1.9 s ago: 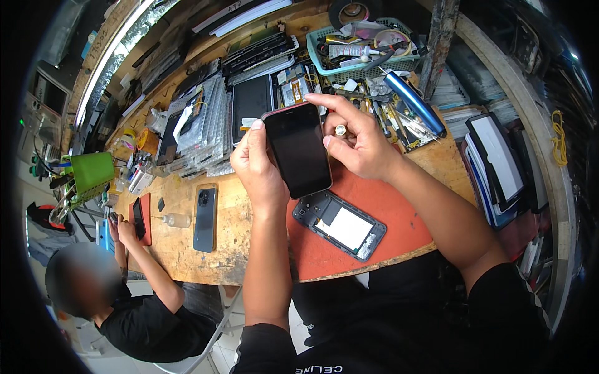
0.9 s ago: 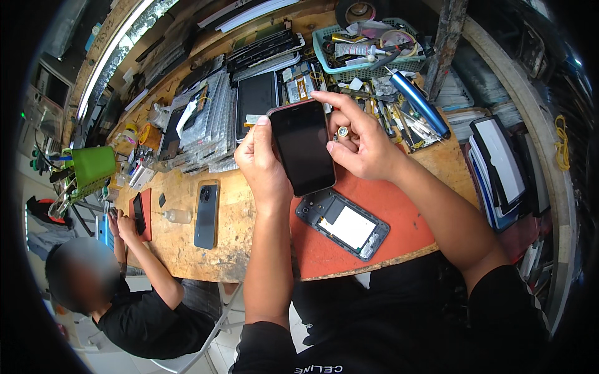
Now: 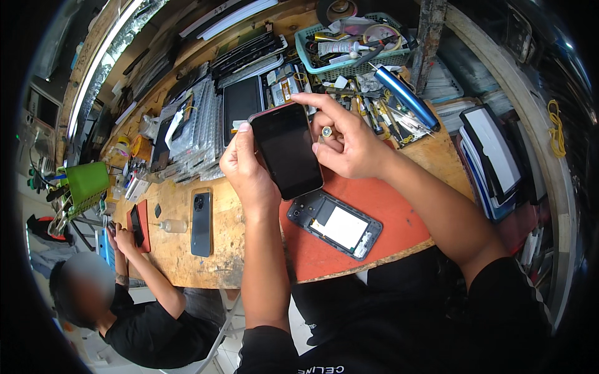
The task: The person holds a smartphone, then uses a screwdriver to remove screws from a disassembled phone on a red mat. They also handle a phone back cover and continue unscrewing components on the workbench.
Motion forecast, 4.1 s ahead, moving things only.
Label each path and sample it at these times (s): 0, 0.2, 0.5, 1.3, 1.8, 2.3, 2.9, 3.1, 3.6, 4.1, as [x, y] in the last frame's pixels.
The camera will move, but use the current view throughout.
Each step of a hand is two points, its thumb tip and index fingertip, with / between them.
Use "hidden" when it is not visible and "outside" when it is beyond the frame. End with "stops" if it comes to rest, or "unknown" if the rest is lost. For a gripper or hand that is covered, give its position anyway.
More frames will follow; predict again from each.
right hand: [320, 149]/[294, 95] [316, 152]/[294, 97] [309, 141]/[294, 91] [312, 156]/[294, 95] [311, 143]/[293, 94] [312, 142]/[294, 94] [310, 142]/[292, 92] [313, 150]/[295, 96] [316, 149]/[294, 95] [318, 147]/[296, 96]

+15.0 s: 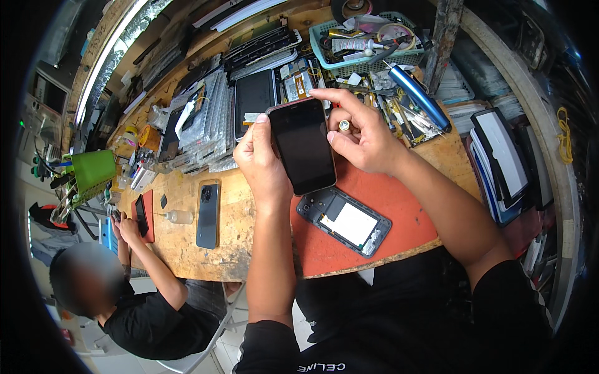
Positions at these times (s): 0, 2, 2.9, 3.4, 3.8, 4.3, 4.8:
right hand: [332, 138]/[312, 93] [323, 151]/[311, 89] [332, 142]/[311, 92] [330, 140]/[311, 93] [330, 133]/[311, 89] [331, 138]/[312, 92] [325, 137]/[312, 91]

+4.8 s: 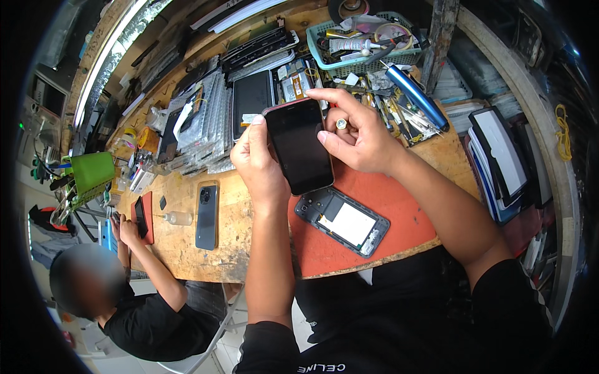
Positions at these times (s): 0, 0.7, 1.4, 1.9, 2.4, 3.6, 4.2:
small metal screwdriver: [342, 125] [341, 126] [337, 128] [335, 129] stops
right hand: [323, 138]/[309, 91] [324, 139]/[308, 91] [319, 149]/[309, 91] [320, 151]/[309, 89] [317, 161]/[310, 86] stops

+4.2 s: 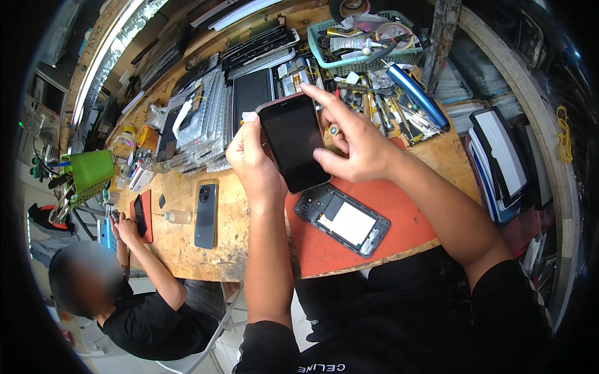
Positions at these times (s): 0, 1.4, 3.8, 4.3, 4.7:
right hand: [321, 158]/[307, 89] [322, 144]/[306, 93] [329, 144]/[307, 89] [330, 132]/[308, 86] [326, 139]/[306, 92]

